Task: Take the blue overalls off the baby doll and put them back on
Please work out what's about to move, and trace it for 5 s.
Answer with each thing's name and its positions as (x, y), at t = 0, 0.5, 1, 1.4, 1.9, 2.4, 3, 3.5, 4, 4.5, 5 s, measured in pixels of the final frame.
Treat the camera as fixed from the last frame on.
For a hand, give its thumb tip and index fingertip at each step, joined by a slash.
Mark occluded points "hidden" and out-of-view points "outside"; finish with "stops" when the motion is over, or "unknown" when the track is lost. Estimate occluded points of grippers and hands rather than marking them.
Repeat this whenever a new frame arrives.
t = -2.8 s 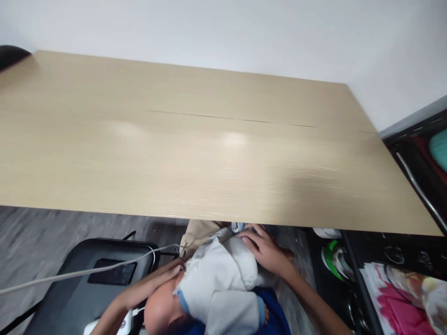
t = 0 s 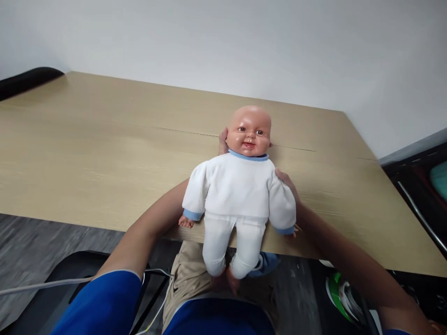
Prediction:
baby doll in white outfit: (238, 200) (235, 183) (235, 168) (234, 164) (235, 161) stops
right hand: (269, 167)/(263, 174) (261, 173)/(258, 170) (265, 173)/(269, 169) (265, 179)/(269, 172) stops

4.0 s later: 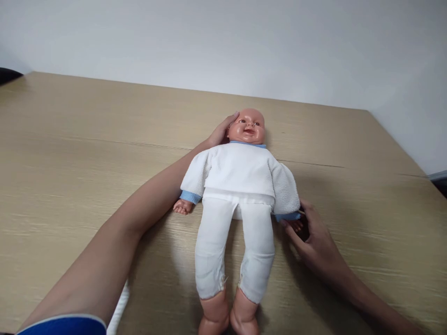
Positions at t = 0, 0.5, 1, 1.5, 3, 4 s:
baby doll in white outfit: (240, 187) (241, 187) (243, 186) (242, 184) (248, 209) (248, 209)
light blue overalls: hidden hidden hidden hidden (267, 301) outside
left hand: (234, 108)/(249, 114) (242, 109)/(258, 122) (238, 102)/(255, 123) unknown
right hand: (282, 218)/(285, 202) (281, 220)/(287, 202) (281, 216)/(286, 199) (277, 211)/(288, 191) (300, 325)/(283, 315) unknown

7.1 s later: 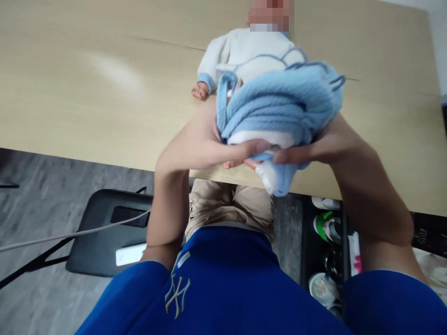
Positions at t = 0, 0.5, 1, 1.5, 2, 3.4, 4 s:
light blue overalls: (278, 112) (251, 139) (254, 110) (241, 132) (243, 129) (261, 116) (264, 118)
right hand: (264, 160)/(274, 132) (253, 148)/(253, 133) (253, 120)/(258, 104) (245, 135)/(248, 124) (244, 137)/(243, 116) (273, 113)/(273, 107) (282, 131)/(284, 127)

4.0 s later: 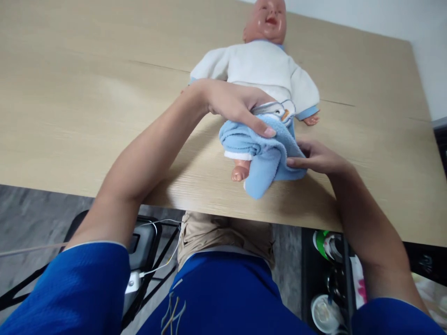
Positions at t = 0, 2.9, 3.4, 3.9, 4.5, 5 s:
baby doll in white outfit: (260, 79) (260, 79) (264, 90) stops
light blue overalls: (264, 149) (283, 138) (284, 159) (280, 163) (275, 156) (276, 144)
left hand: (280, 139)/(272, 128) (269, 157)/(274, 152) (271, 158)/(279, 150) (264, 166)/(280, 145) (261, 157)/(277, 134) (268, 160)/(268, 144)
right hand: (283, 165)/(285, 156) (286, 175)/(286, 152) (274, 171)/(281, 157) (282, 177)/(289, 170) (272, 168)/(278, 155) (280, 163)/(289, 151)

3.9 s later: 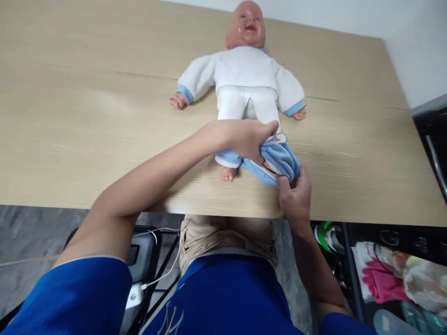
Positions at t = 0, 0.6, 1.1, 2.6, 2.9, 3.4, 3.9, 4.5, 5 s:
baby doll in white outfit: (247, 87) (247, 88) (246, 88) (244, 92) (244, 92) (244, 95) (243, 96) (245, 100) (246, 100)
light blue overalls: (272, 159) (266, 153) (266, 141) (245, 140) (248, 135) stops
left hand: (257, 164)/(271, 142) (253, 155)/(266, 131) (259, 156)/(258, 141) (219, 117)/(217, 119) (228, 107)/(217, 112) (229, 90)/(221, 105) (226, 106)/(216, 114) (216, 88)/(209, 106) (220, 100)/(214, 108)
right hand: (275, 173)/(281, 165) (265, 164)/(269, 152) (270, 159)/(279, 147) (273, 131)/(272, 134) (272, 119)/(279, 128) (265, 106)/(271, 118) (268, 110)/(276, 125) (273, 105)/(272, 110) (280, 104)/(281, 115)

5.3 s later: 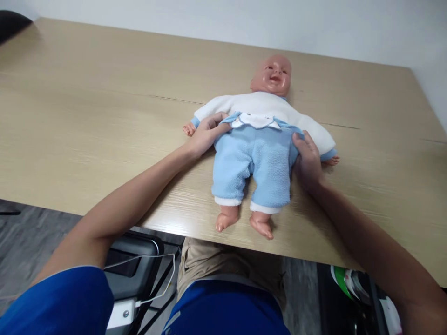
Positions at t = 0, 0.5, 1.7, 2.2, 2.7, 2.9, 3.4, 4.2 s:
baby doll in white outfit: (260, 130) (261, 129) (265, 125) (263, 127) (262, 136) stops
light blue overalls: (256, 156) (259, 152) (263, 147) (261, 148) (260, 156) (261, 159) stops
left hand: (237, 122)/(228, 129) (245, 111)/(233, 124) (228, 121)/(227, 128) (233, 118)/(227, 126) (229, 111)/(222, 124) (230, 114)/(224, 127) (233, 117)/(228, 127) (227, 113)/(226, 124)
right hand: (290, 132)/(291, 141) (282, 122)/(290, 136) (294, 145)/(291, 150) (294, 133)/(291, 148) (295, 144)/(299, 149) (293, 146)/(297, 147) (297, 141)/(303, 147) (305, 120)/(311, 140)

